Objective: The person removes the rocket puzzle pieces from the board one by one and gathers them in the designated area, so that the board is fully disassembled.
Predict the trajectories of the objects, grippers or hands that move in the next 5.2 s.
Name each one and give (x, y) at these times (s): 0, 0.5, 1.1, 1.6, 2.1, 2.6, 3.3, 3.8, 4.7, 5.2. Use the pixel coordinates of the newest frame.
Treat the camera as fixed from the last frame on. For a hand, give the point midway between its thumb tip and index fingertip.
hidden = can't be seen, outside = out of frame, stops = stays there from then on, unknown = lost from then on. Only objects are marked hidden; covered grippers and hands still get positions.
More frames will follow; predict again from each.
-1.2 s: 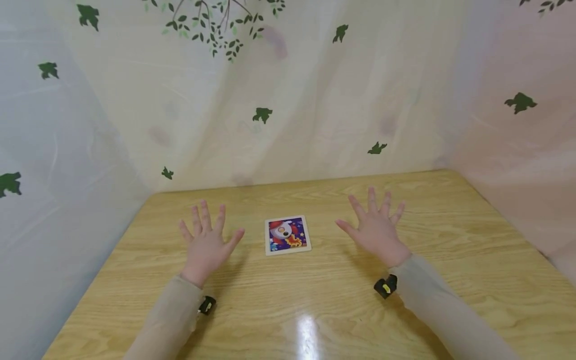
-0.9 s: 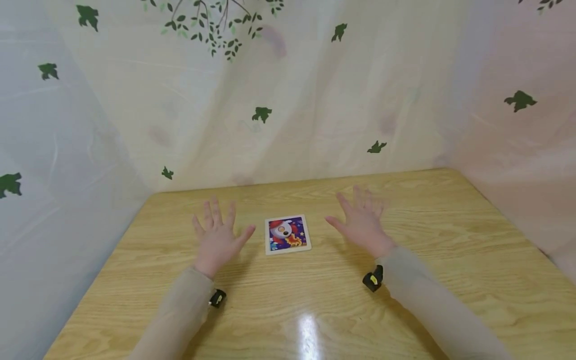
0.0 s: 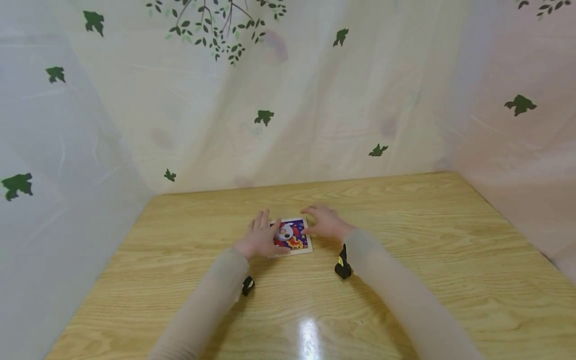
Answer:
purple corner puzzle piece: (299, 224) (299, 224) (299, 225) (298, 225) (298, 225) (299, 222) (314, 215) (340, 204) (373, 208) (376, 212)
right hand: (302, 221) (297, 226) (296, 228) (296, 227) (294, 228) (295, 226) (310, 218) (335, 207) (369, 211) (372, 215)

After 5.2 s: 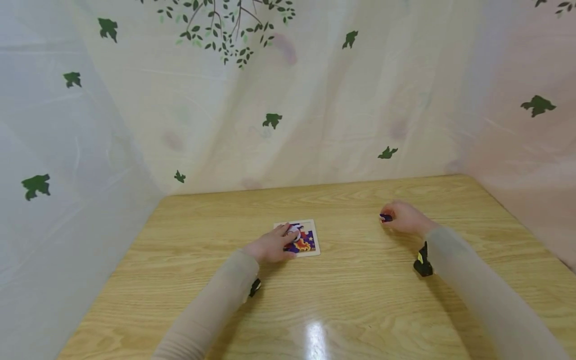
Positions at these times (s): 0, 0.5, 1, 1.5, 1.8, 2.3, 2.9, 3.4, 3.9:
right hand: (382, 221) (384, 222) (382, 221) (373, 219) (353, 221) (321, 223) (307, 225) (301, 226) (298, 227)

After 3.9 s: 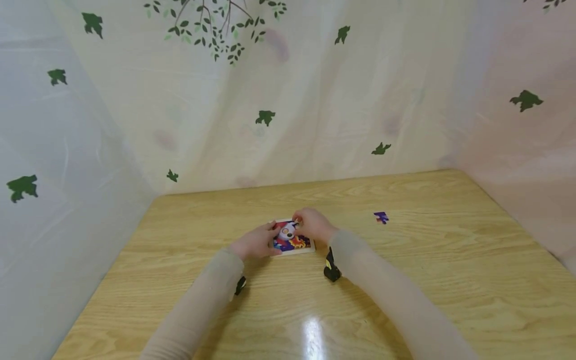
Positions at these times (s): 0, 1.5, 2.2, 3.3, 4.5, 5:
white, red and purple edge puzzle piece: (290, 225) (291, 225) (290, 224) (290, 226) (308, 221) (327, 214)
right hand: (293, 227) (292, 227) (292, 226) (290, 227) (307, 222) (325, 216)

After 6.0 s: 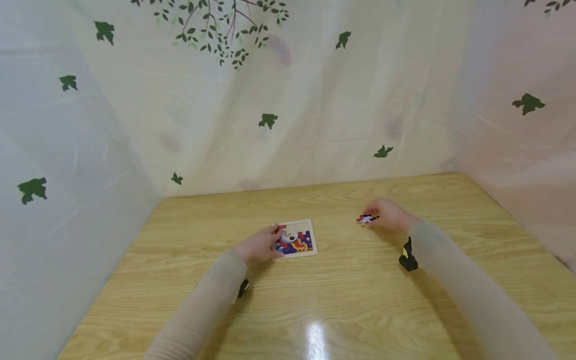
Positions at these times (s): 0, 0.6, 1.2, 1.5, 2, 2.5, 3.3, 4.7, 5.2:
right hand: (366, 221) (367, 224) (368, 224) (366, 223) (347, 227) (329, 232) (305, 238) (285, 232) (283, 232)

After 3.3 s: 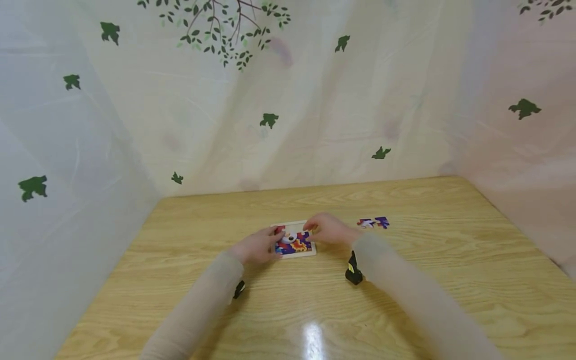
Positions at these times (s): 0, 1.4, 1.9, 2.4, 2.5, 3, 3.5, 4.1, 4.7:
right hand: (306, 235) (286, 229) (284, 229) (285, 226) stops

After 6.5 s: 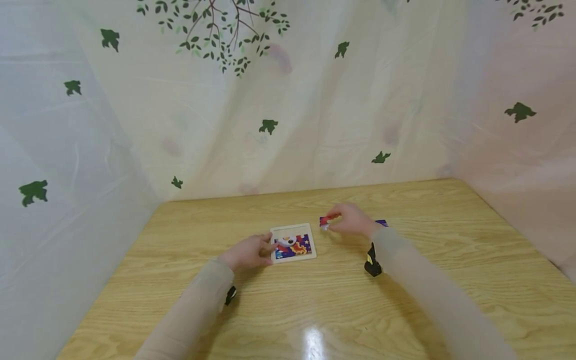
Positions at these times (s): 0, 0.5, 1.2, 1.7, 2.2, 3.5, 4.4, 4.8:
red and purple corner puzzle piece: (326, 222) (345, 220) (352, 228) stops
right hand: (328, 223) (348, 222) (354, 229) (355, 227) (355, 227) (310, 240) (301, 244) (300, 245)

